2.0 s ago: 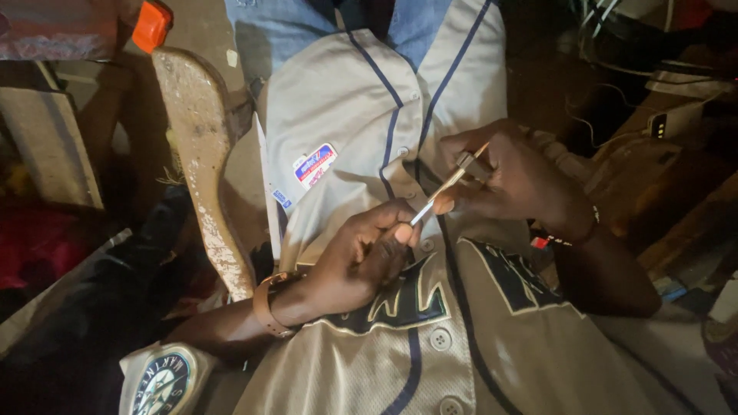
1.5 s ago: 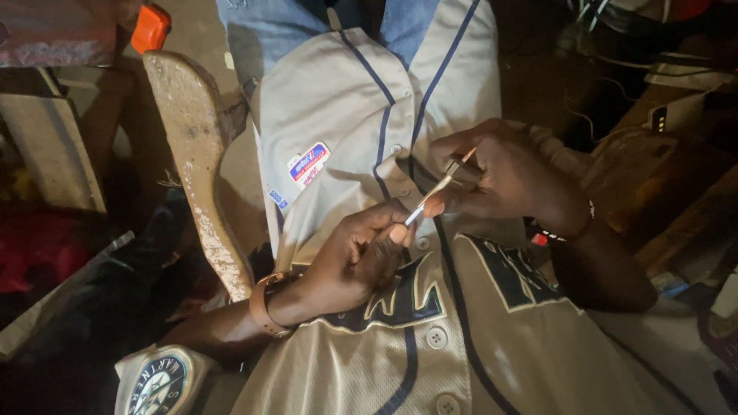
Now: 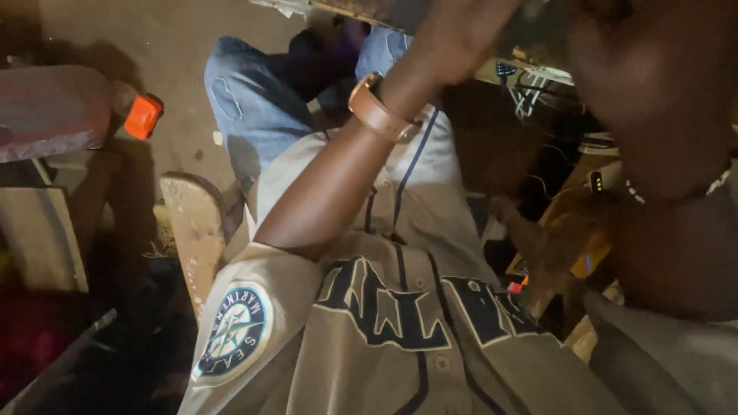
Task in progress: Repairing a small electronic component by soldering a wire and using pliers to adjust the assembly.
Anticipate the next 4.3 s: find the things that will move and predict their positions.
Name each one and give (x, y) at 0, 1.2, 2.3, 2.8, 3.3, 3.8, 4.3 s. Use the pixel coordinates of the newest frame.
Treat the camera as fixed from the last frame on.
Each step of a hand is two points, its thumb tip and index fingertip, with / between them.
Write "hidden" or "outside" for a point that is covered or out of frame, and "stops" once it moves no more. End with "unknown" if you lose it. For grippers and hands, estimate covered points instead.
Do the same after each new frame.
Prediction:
thin pointed metal soldering tip: hidden hidden hidden hidden (557, 46) (440, 120) (485, 126)
left hand: outside/(524, 7) (548, 13)/(546, 44) outside/(541, 46) outside/(548, 42) (515, 87)/(554, 63) (447, 126)/(458, 55) (468, 163)/(485, 88)
right hand: outside/(615, 41) (574, 45)/(614, 74) (558, 17)/(602, 50) (580, 2)/(607, 22) (525, 62)/(578, 99) (544, 45)/(565, 16) (569, 79)/(560, 47)

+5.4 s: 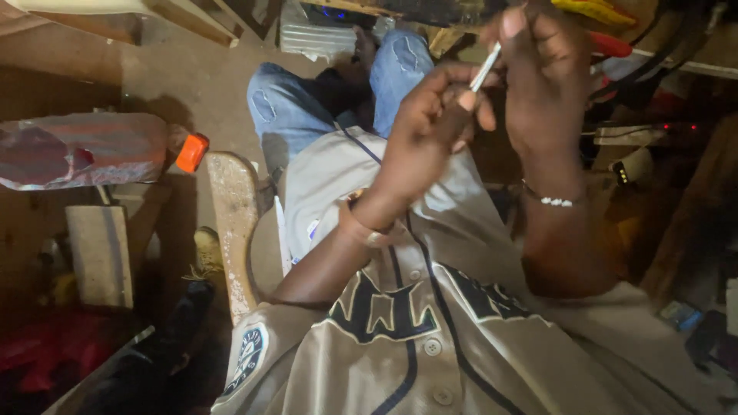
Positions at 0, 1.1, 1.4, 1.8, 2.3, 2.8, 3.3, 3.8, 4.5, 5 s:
thin pointed metal soldering tip: (487, 67) (349, 109) (362, 101) (375, 114) (386, 106) (377, 93) (339, 104) (332, 107) (366, 137) (369, 136)
red and yellow pliers: (597, 28) (597, 28) (597, 28) (597, 28) (597, 28) (560, 9) (367, 190) (342, 212) (390, 188) (403, 185)
left hand: (467, 93)/(478, 76) (298, 49)/(325, 66) (325, 41)/(335, 52) (332, 49)/(347, 59) (370, 86)/(381, 81) (353, 72)/(347, 72) (310, 54)/(306, 59) (307, 63)/(346, 67) (350, 88)/(363, 100) (348, 74)/(361, 90)
right hand: (515, 19)/(495, 44) (377, 141)/(378, 159) (394, 143)/(384, 141) (393, 127)/(393, 148) (420, 133)/(413, 136) (570, 30)/(578, 24) (440, 206)/(418, 182) (402, 223)/(390, 211) (394, 203)/(403, 204) (398, 204)/(408, 204)

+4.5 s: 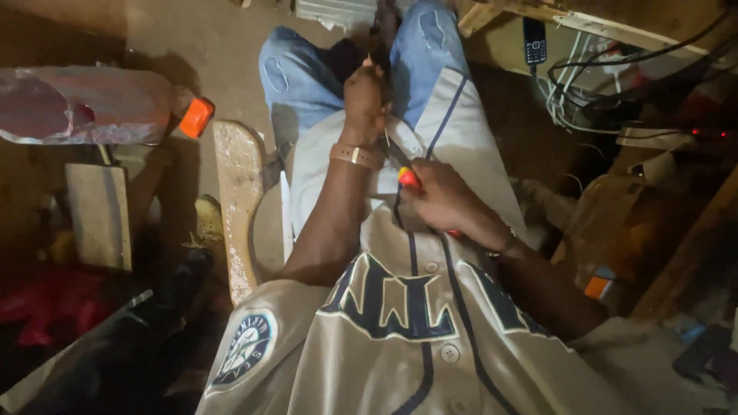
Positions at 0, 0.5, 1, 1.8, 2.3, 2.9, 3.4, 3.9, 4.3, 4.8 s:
thin pointed metal soldering tip: (379, 115) (383, 115) (443, 46) (445, 178) (479, 140) (445, 61) (506, 59) outside (647, 15) outside
red and yellow pliers: (407, 175) (412, 174) (423, 127) (370, 176) (419, 126) (386, 80) (418, 91) outside outside outside
left hand: (368, 61)/(380, 75) (367, 46)/(380, 64) (432, 117)/(439, 115) (382, 186)/(394, 163) (429, 137)/(442, 119) (394, 92)/(394, 89) (427, 116)/(438, 79) outside outside outside
right hand: (403, 188)/(412, 191) (407, 190)/(418, 191) (422, 139)/(413, 126) (472, 175)/(485, 214) (498, 147)/(508, 195) (591, 176)/(585, 197) (541, 39)/(541, 52) outside (651, 8)/outside outside

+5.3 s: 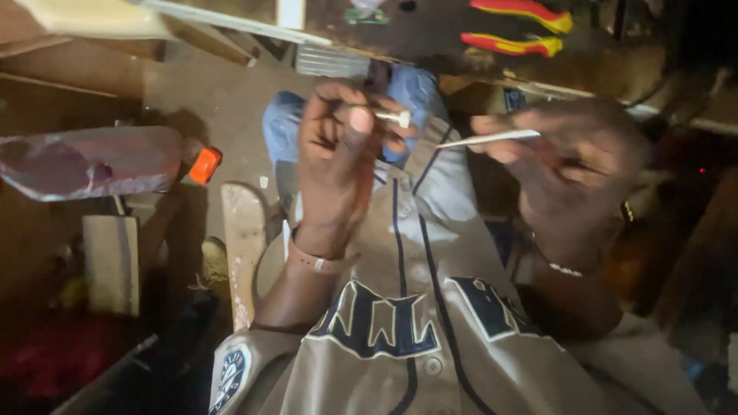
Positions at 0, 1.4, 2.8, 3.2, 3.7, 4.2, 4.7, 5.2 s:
thin pointed metal soldering tip: (489, 138) (382, 252) (393, 223) (408, 235) (426, 231) (420, 243) (396, 236) (408, 259)
metal sleeve with nut: (386, 116) (336, 238) (423, 215) (427, 218) (446, 198) (432, 215) (410, 211) (435, 227)
left hand: (367, 116)/(361, 105) (329, 236)/(348, 215) (380, 234)/(402, 245) (395, 248)/(410, 269) (369, 263)/(408, 269) (391, 243)/(406, 273) (382, 244)/(397, 274) (398, 267)/(399, 288)
right hand: (492, 147)/(547, 124) (397, 251)/(409, 212) (420, 222)/(425, 203) (425, 220)/(427, 209) (446, 188)/(448, 201) (435, 193)/(441, 212) (432, 232)/(411, 186) (429, 242)/(432, 174)

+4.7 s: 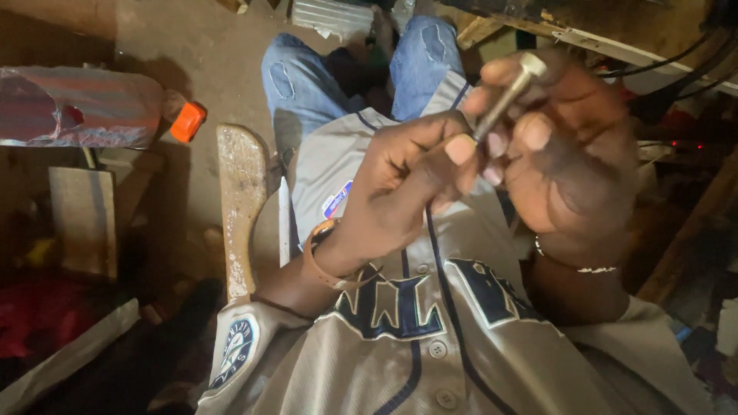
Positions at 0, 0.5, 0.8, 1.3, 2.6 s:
thin pointed metal soldering tip: (475, 138) (486, 169) (490, 170) (482, 153) hidden
metal sleeve with nut: (506, 98) (527, 125) (527, 121) (513, 109) (505, 150)
left hand: (467, 142)/(469, 189) (481, 174)/(470, 206) (484, 180)/(479, 198) (478, 169)/(479, 182) (467, 150)/(485, 101)
right hand: (528, 129)/(492, 79) (520, 144)/(519, 64) (507, 134)/(521, 118) (500, 119)/(507, 109) (494, 143)/(500, 127)

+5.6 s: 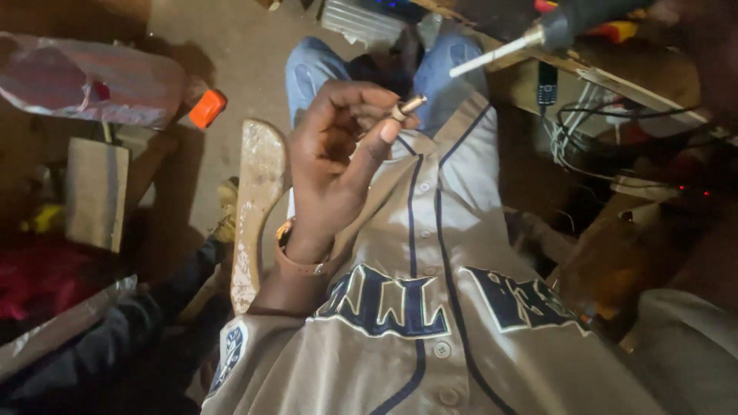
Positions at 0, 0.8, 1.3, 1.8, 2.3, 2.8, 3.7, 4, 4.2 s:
thin pointed metal soldering tip: (415, 103) (414, 121) (377, 148) (375, 140) (377, 144) (331, 125) outside outside outside
metal sleeve with nut: (395, 115) (392, 129) (408, 133) (407, 127) (413, 131) (385, 118) outside outside outside
dark soldering iron handle: hidden (540, 60) (510, 87) (507, 86) (502, 92) (474, 106) outside outside outside
left hand: (392, 121)/(385, 101) (396, 136)/(399, 112) (416, 142)/(411, 116) (414, 136)/(410, 116) (426, 139)/(420, 122) (401, 127)/(383, 99) outside outside outside

